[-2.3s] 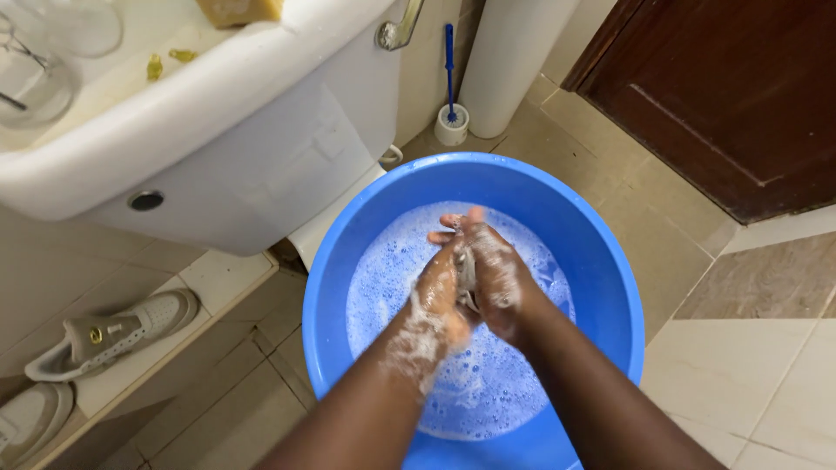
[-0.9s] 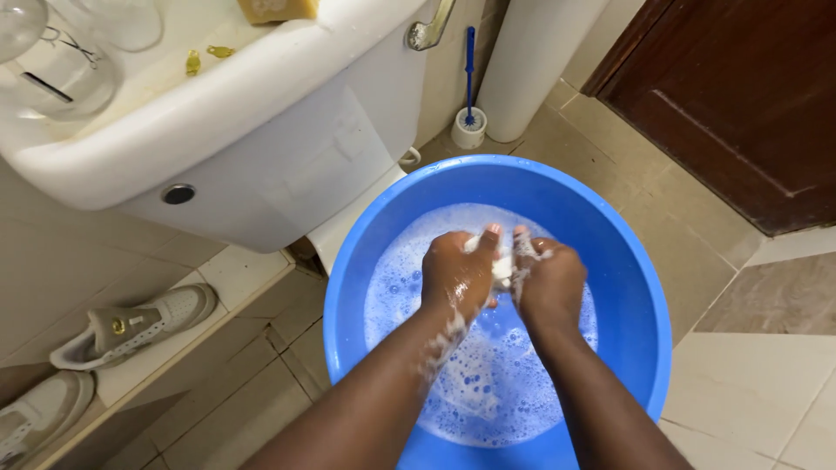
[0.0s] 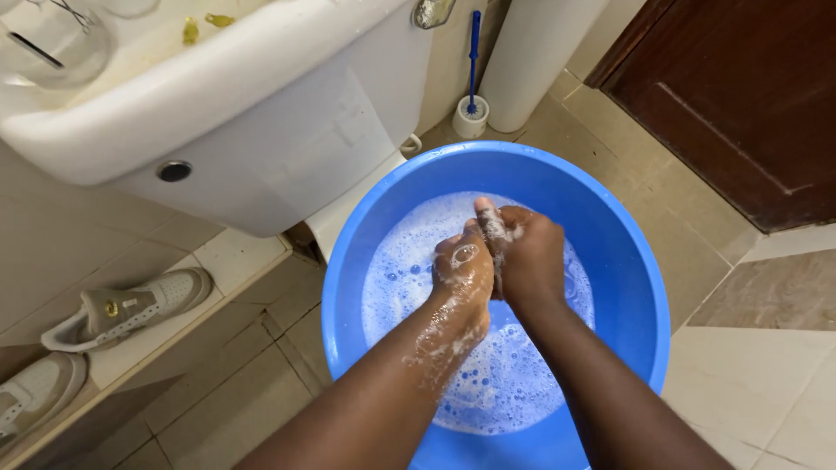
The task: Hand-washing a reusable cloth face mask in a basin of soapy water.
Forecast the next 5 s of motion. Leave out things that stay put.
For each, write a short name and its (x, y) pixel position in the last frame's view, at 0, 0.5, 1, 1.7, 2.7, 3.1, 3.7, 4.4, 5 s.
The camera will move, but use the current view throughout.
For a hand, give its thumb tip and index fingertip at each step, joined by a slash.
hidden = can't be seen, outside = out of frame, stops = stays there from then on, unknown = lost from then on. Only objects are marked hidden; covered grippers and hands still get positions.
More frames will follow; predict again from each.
bunched white shoelace-like fabric strip: (496, 278) (497, 287) hidden hidden hidden (457, 288) (488, 292) (495, 282) (505, 276)
left hand: (483, 237)/(494, 249) (497, 218)/(512, 237) (451, 194)/(463, 217) (470, 235)/(500, 254) (467, 223)/(486, 241) (453, 246)/(470, 267) (488, 240)/(513, 266) (469, 229)/(491, 244) (490, 220)/(514, 250)
right hand: (487, 202)/(479, 230) (500, 218)/(483, 250) (434, 286)/(447, 275) (438, 260)/(443, 271) (450, 265)/(459, 251) (576, 286)/(555, 286) (480, 256)/(493, 227) (500, 264)/(493, 276) (512, 219)/(513, 233)

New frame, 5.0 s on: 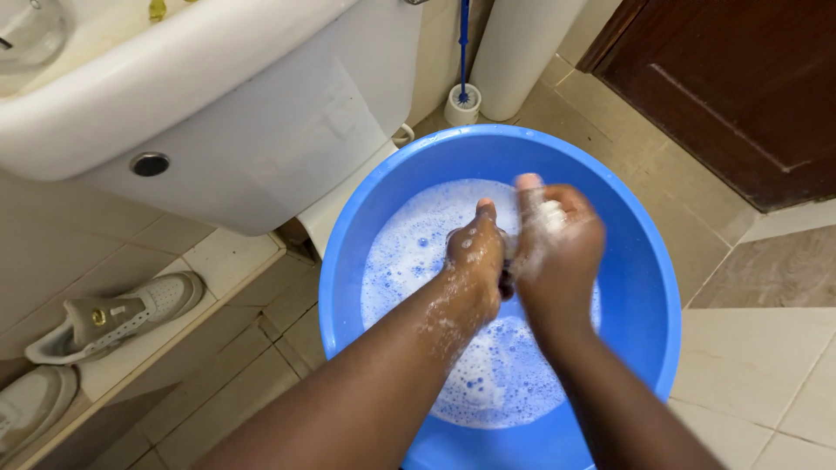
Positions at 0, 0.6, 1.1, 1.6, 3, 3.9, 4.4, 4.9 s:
bunched white shoelace-like fabric strip: (507, 261) (504, 261) (494, 263) (486, 264) (492, 266) (500, 281) (486, 282) (473, 282)
left hand: (489, 204)/(515, 234) (481, 221)/(499, 255) (476, 239)/(491, 253) (471, 245)/(482, 243) (458, 246)/(467, 250) (453, 223)/(487, 241) (427, 245)/(500, 250) (473, 253)/(490, 263)
right hand: (512, 199)/(514, 214) (500, 218)/(520, 193) (483, 204)/(494, 178) (493, 254)/(497, 256) (513, 244)/(505, 252) (522, 233)/(504, 236) (435, 290)/(456, 295) (470, 282)/(468, 255)

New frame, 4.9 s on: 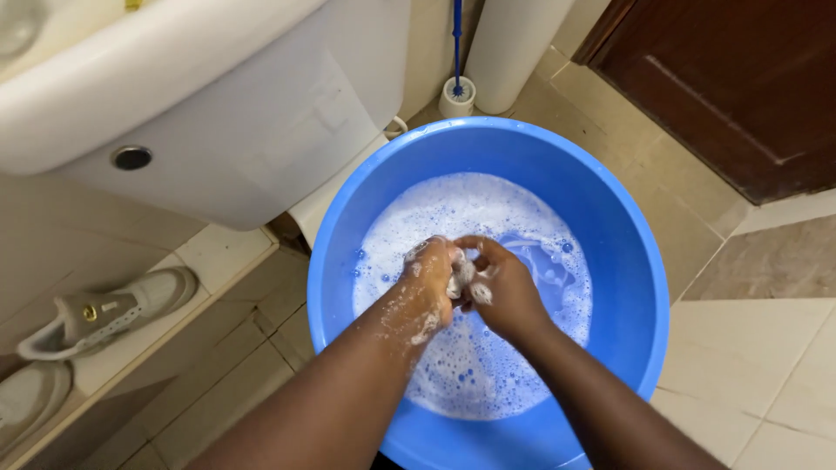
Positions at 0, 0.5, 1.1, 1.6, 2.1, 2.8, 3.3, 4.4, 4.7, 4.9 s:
bunched white shoelace-like fabric strip: (460, 275) (450, 300) (451, 293) (460, 294) (467, 294) (477, 295) (503, 293) (469, 317) (461, 325) (481, 303)
left hand: (459, 246)/(477, 257) (441, 277)/(441, 285) (437, 253)/(463, 269) (447, 260)/(467, 265) (450, 246)/(477, 270) (459, 267)/(493, 273) (484, 249)/(497, 273) (439, 288)/(468, 305) (464, 284)/(485, 306) (464, 271)/(487, 296)
right hand: (456, 275)/(455, 248) (470, 327)/(464, 313) (442, 254)/(438, 268) (451, 260)/(452, 260) (442, 264)/(454, 239) (448, 266)/(452, 294) (543, 239)/(514, 239) (502, 291)/(478, 273) (459, 297)/(451, 294) (487, 276)/(484, 282)

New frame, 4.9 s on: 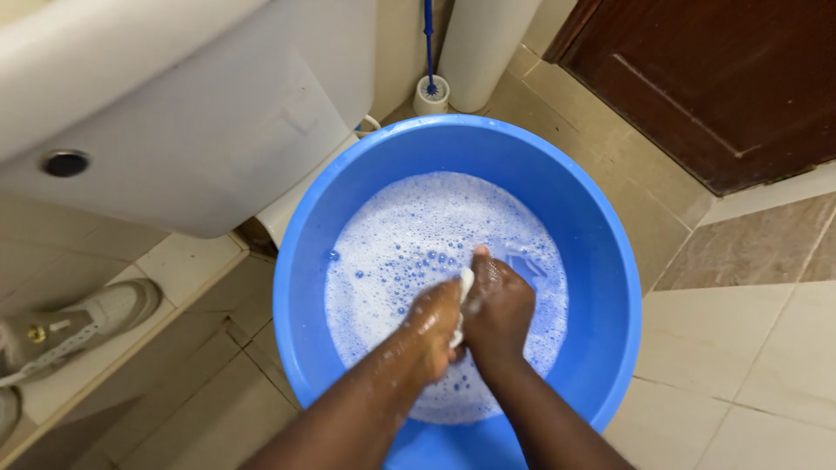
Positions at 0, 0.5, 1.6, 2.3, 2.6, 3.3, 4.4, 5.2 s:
bunched white shoelace-like fabric strip: (462, 300) hidden (447, 276) (454, 254) (457, 245) (429, 274) (521, 317) (505, 286)
left hand: (444, 268)/(468, 293) (435, 239)/(460, 262) (428, 209)/(460, 231) (434, 241)/(447, 262) (449, 218)/(460, 248) (446, 232)/(461, 250) (460, 216)/(496, 238) (499, 266)/(540, 255)
right hand: (467, 273)/(465, 279) (435, 247)/(440, 278) (439, 226)/(449, 215) (431, 257)/(427, 231) (437, 215)/(439, 219) (384, 251)/(402, 267) (466, 302)/(524, 322) (499, 337)/(521, 353)

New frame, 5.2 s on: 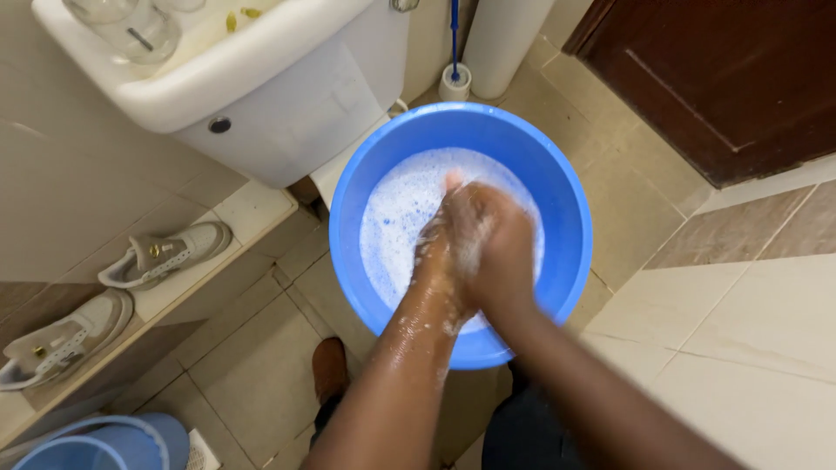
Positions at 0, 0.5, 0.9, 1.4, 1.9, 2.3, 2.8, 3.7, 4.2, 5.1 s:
bunched white shoelace-like fabric strip: (464, 203) (463, 199) (491, 242) (487, 240) (482, 238) (479, 237) (463, 253) (479, 256) (456, 221) (453, 210)
left hand: (458, 189)/(486, 188) (465, 172)/(484, 189) (441, 183)/(472, 176) (443, 196)/(483, 195) (492, 165)/(506, 176) (474, 181)/(486, 188) (467, 161)/(482, 182) (483, 163)/(485, 194) (453, 193)/(460, 203) (472, 175)/(493, 196)
right hand: (443, 202)/(455, 216) (448, 200)/(470, 221) (472, 151)/(469, 162) (426, 207)/(445, 229) (470, 217)/(483, 185) (478, 177)/(509, 139) (450, 201)/(457, 176) (489, 200)/(466, 199) (497, 222)/(469, 210) (486, 191)/(477, 215)

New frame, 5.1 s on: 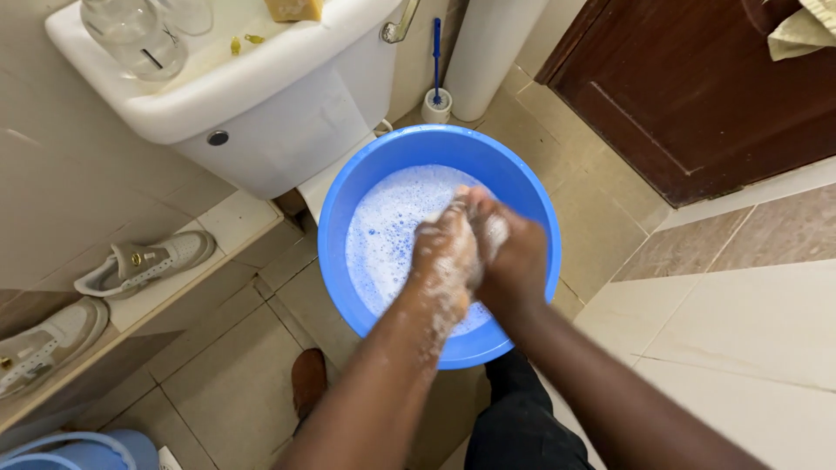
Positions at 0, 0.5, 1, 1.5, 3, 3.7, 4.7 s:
bunched white shoelace-like fabric strip: (442, 223) (441, 217) (476, 222) hidden (453, 216) (447, 237) (445, 299)
left hand: (459, 194)/(476, 212) (435, 189)/(446, 192) (452, 194)/(474, 209) (449, 203)/(466, 216) (449, 154)/(469, 166) (433, 228)/(472, 224) (438, 219)/(445, 229)
right hand: (470, 207)/(462, 227) (453, 210)/(457, 206) (465, 228)/(469, 230) (493, 179)/(514, 191) (465, 190)/(466, 195) (360, 282)/(402, 293) (426, 252)/(442, 262)

